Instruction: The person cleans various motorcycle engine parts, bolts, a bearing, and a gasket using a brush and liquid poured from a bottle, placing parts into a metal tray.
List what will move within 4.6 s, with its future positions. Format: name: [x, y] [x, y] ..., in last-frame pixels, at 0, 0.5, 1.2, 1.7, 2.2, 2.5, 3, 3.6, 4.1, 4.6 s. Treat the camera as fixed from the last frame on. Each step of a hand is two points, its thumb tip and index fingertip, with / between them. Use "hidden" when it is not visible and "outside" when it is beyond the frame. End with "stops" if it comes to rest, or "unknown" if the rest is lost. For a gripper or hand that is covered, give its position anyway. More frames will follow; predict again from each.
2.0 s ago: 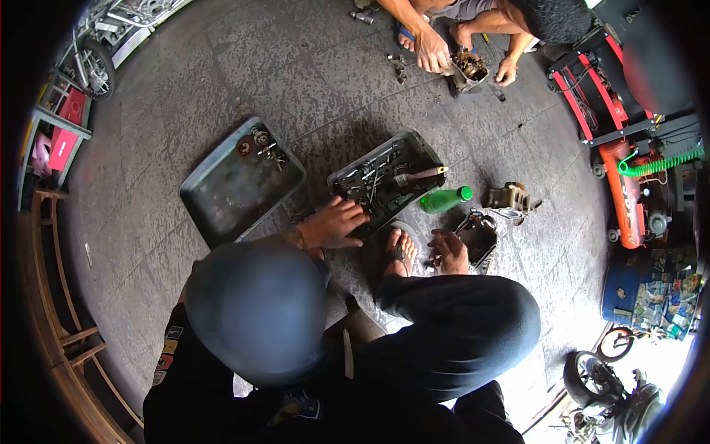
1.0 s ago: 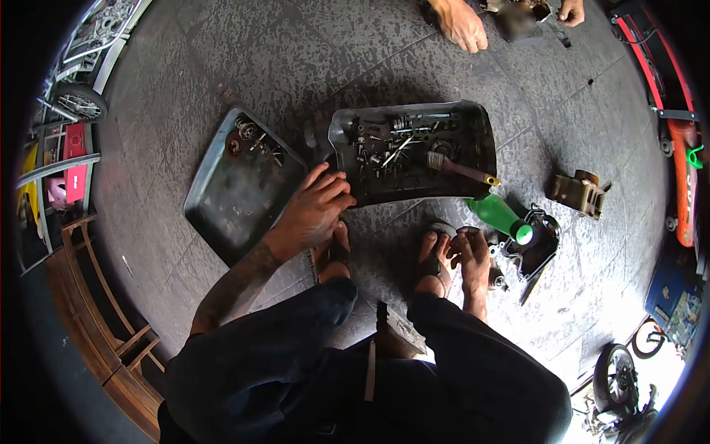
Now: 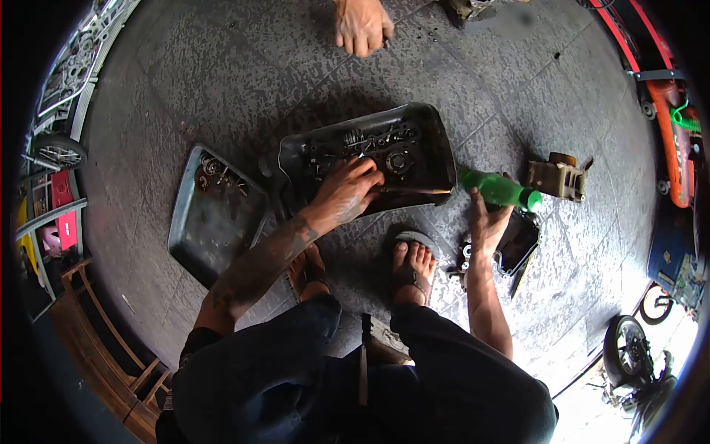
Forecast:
purple-handled brush with yellow tip: [406, 191] [385, 149] [467, 202] [416, 192] [388, 156] [357, 172] [383, 161] [345, 195] [338, 193] [351, 187]
round metal bearing: [397, 162] [397, 162] [353, 162] [318, 163] [309, 167] [328, 176] [320, 180] stops
left hand: [375, 194]/[380, 183] [362, 173]/[359, 159] [401, 172]/[397, 146] [328, 159]/[328, 145] [292, 155]/[313, 148] [304, 159]/[331, 154] [293, 165]/[324, 163] [288, 159]/[324, 155] [280, 165]/[324, 159] [283, 166]/[325, 161]
right hand: [472, 189]/[503, 176] [462, 242]/[478, 226] [467, 196]/[463, 186] [406, 189]/[405, 179] [383, 167]/[384, 154] [348, 174]/[346, 166] [373, 166]/[374, 159] [340, 194]/[336, 188] [334, 199]/[329, 190] [341, 187]/[336, 177]

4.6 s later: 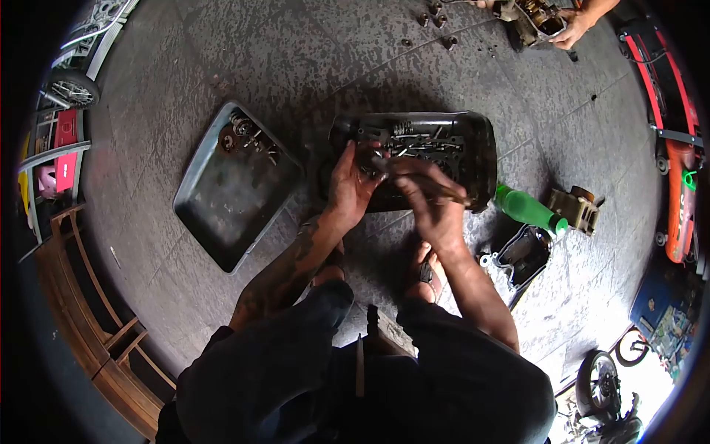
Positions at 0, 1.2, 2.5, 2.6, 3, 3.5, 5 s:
purple-handled brush with yellow tip: [419, 180] [416, 174] [453, 149] [447, 152] [443, 157] [451, 158] [454, 158]
left hand: [335, 142]/[377, 147] [379, 168]/[383, 153] [387, 171]/[383, 155] [389, 175]/[384, 158] [393, 175]/[390, 161] [391, 175]/[386, 161] [388, 179]/[384, 161]
right hand: [403, 177]/[401, 166] [407, 174]/[406, 166] [437, 153]/[440, 145] [430, 156]/[434, 146] [433, 158]/[437, 150] stops

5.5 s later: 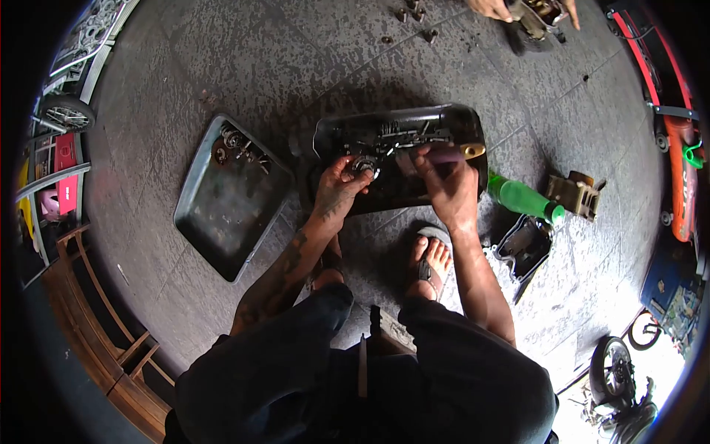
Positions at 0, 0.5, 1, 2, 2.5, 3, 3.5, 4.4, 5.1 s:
purple-handled brush with yellow tip: [439, 155] [432, 157] [440, 150] [427, 156] [421, 156] [418, 159] [430, 152] [431, 153] [440, 153]
left hand: [373, 172]/[368, 159] [366, 160]/[367, 156] [350, 161]/[359, 147] [325, 153]/[356, 152] [328, 153]/[359, 151] [339, 155]/[362, 150] [334, 154]/[365, 156] [328, 148]/[368, 157] [347, 152]/[364, 153]
right hand: [420, 159]/[425, 153] [414, 158]/[418, 152] [424, 149]/[428, 145] [410, 157]/[410, 152] [405, 158]/[407, 156] [397, 162]/[401, 154] [411, 153]/[414, 147] [415, 156]/[416, 151] [421, 158]/[423, 150]

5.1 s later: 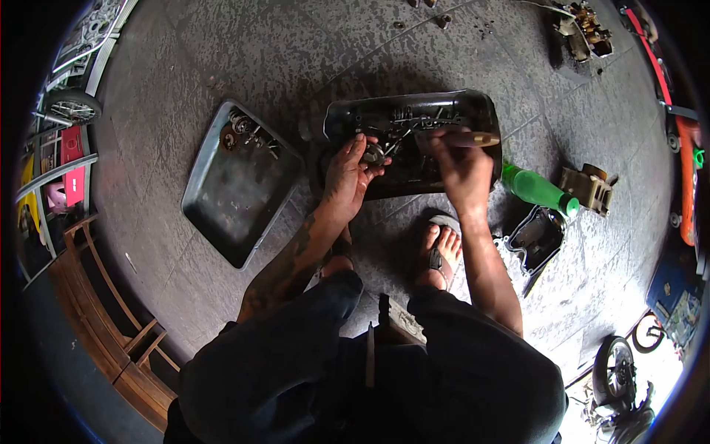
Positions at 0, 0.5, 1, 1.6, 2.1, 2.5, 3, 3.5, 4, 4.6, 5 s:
purple-handled brush with yellow tip: [455, 139] [442, 143] [413, 154] [439, 148] [429, 149] [444, 138] [446, 142] [428, 146] [450, 141] [450, 147] [450, 147]
left hand: [358, 137]/[376, 138] [344, 122]/[378, 120] [340, 127]/[384, 132] [345, 134]/[379, 136] [336, 127]/[376, 122] [343, 123]/[382, 119] [330, 122]/[377, 115] [325, 124]/[372, 121] [340, 125]/[369, 118] [361, 138]/[379, 146] [367, 136]/[386, 144]
right hand: [434, 144]/[437, 135] [421, 145]/[425, 138] [403, 152]/[405, 150] [415, 149]/[415, 145] [412, 150]/[415, 144] [427, 141]/[429, 134] [425, 141]/[426, 134] [413, 151]/[416, 145] [431, 142]/[435, 136] [433, 147]/[437, 141] [434, 148]/[437, 141]

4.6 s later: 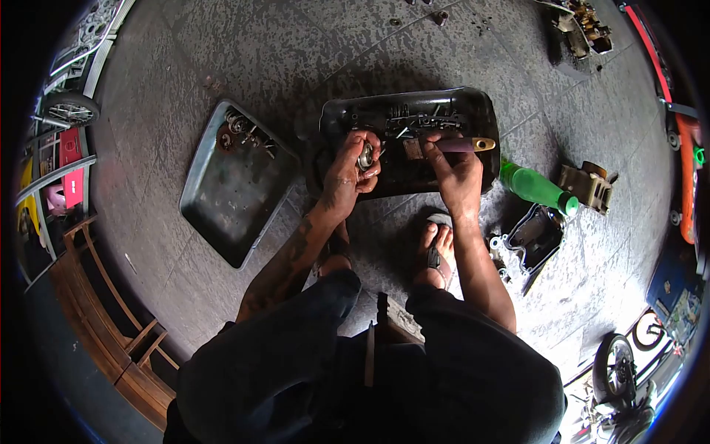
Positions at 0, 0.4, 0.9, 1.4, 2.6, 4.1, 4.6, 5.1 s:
purple-handled brush with yellow tip: [447, 145] [448, 146] [449, 144] [449, 143] [456, 132] stops
round metal bearing: [365, 155] [368, 156] [363, 153] [369, 148] [385, 151] [402, 171] [399, 166] [391, 165]
left hand: [356, 137]/[375, 145] [362, 135]/[382, 143] [343, 131]/[377, 138] [380, 150]/[374, 132] [376, 148]/[386, 121] [383, 152]/[397, 164] [383, 159]/[394, 148] [369, 157]/[388, 147]
right hand: [430, 145]/[433, 140] [431, 146]/[434, 139] [435, 142]/[436, 135] [438, 141]/[436, 132] [467, 132]/[483, 113] [412, 167]/[411, 162] [411, 168]/[415, 156] [417, 172]/[426, 157]

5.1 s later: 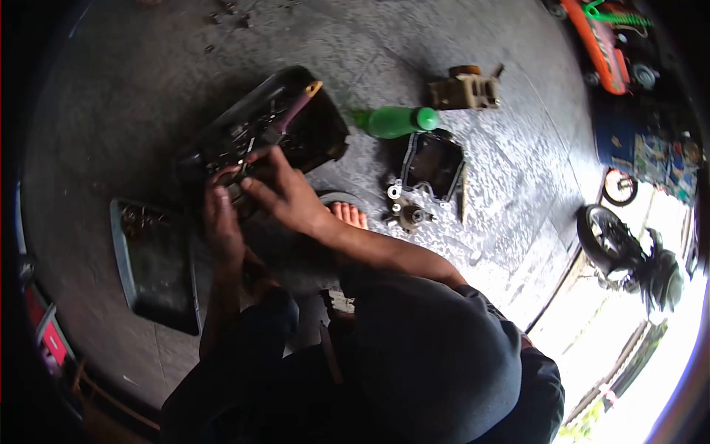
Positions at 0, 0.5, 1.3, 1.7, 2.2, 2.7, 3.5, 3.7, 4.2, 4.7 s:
purple-handled brush with yellow tip: [291, 113] [291, 113] [299, 111] [282, 119] [288, 141] [280, 145] [252, 168] [264, 163] [252, 179] [260, 176]
round metal bearing: [233, 185] [228, 190] [206, 189] [214, 187] [225, 177] [219, 179] [216, 176] [214, 176] stops
left hand: [215, 189]/[229, 170] [206, 180]/[224, 170] [217, 176]/[213, 177] [228, 182]/[219, 172] [208, 172]/[217, 159] [200, 175]/[216, 160] [177, 181]/[213, 154] [175, 184]/[207, 157] [176, 183]/[204, 157] [176, 187]/[201, 159]
right hand: [251, 179]/[257, 160] [262, 183]/[266, 162] [296, 127]/[310, 98] [262, 129]/[263, 115] [253, 148]/[250, 140] [250, 158]/[249, 149] [227, 182]/[219, 172] [238, 180]/[231, 168] [238, 191]/[229, 178] [231, 184]/[221, 174]

